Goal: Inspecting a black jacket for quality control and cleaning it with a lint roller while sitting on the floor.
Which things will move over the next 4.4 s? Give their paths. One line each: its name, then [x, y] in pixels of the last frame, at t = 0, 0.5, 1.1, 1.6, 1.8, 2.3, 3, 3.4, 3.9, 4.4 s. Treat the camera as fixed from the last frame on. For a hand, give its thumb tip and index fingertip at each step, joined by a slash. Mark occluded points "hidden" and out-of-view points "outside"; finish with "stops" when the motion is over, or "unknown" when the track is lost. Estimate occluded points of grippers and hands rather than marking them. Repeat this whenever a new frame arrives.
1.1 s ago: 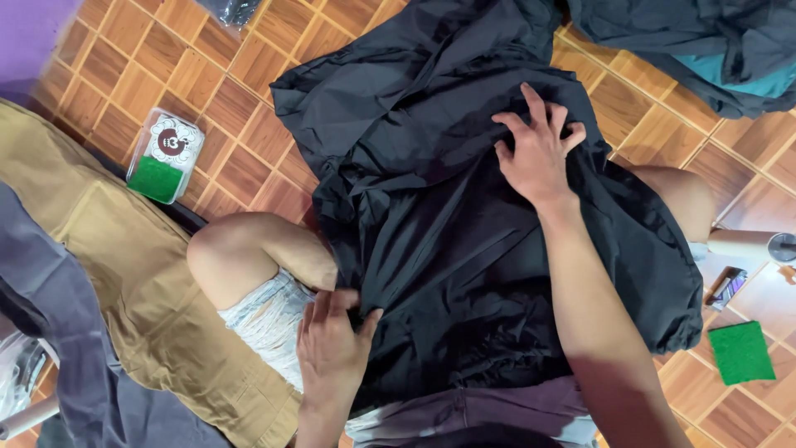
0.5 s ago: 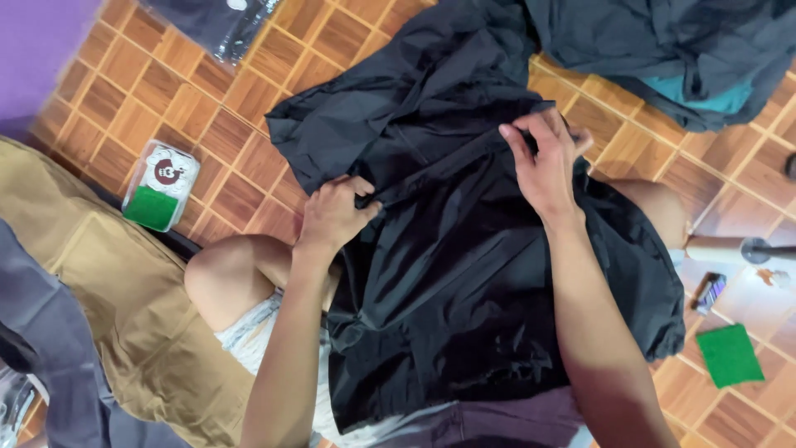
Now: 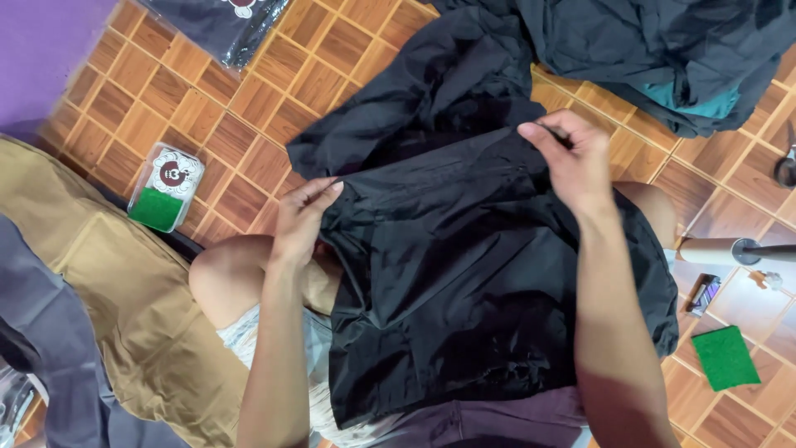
black jacket: [466, 236] [466, 273] [485, 276] [477, 279] [469, 278] [460, 271] [481, 264] [470, 263] [469, 278] [474, 278]
left hand: [339, 185]/[340, 177] [404, 245]/[410, 242] [407, 297]/[406, 285] [399, 314]/[388, 289] [393, 316]/[374, 289] [396, 315]/[375, 261] [366, 307]/[343, 313] [279, 268]/[268, 287] [381, 253]/[368, 213] [472, 262]/[469, 278]
right hand: [520, 124]/[527, 130] [536, 201]/[524, 156] [506, 267]/[516, 276] [484, 288]/[499, 302] [470, 280]/[485, 294] [473, 254]/[481, 273] [476, 295]/[488, 252] [558, 218]/[582, 216] [505, 271]/[519, 272] [536, 262]/[522, 256]

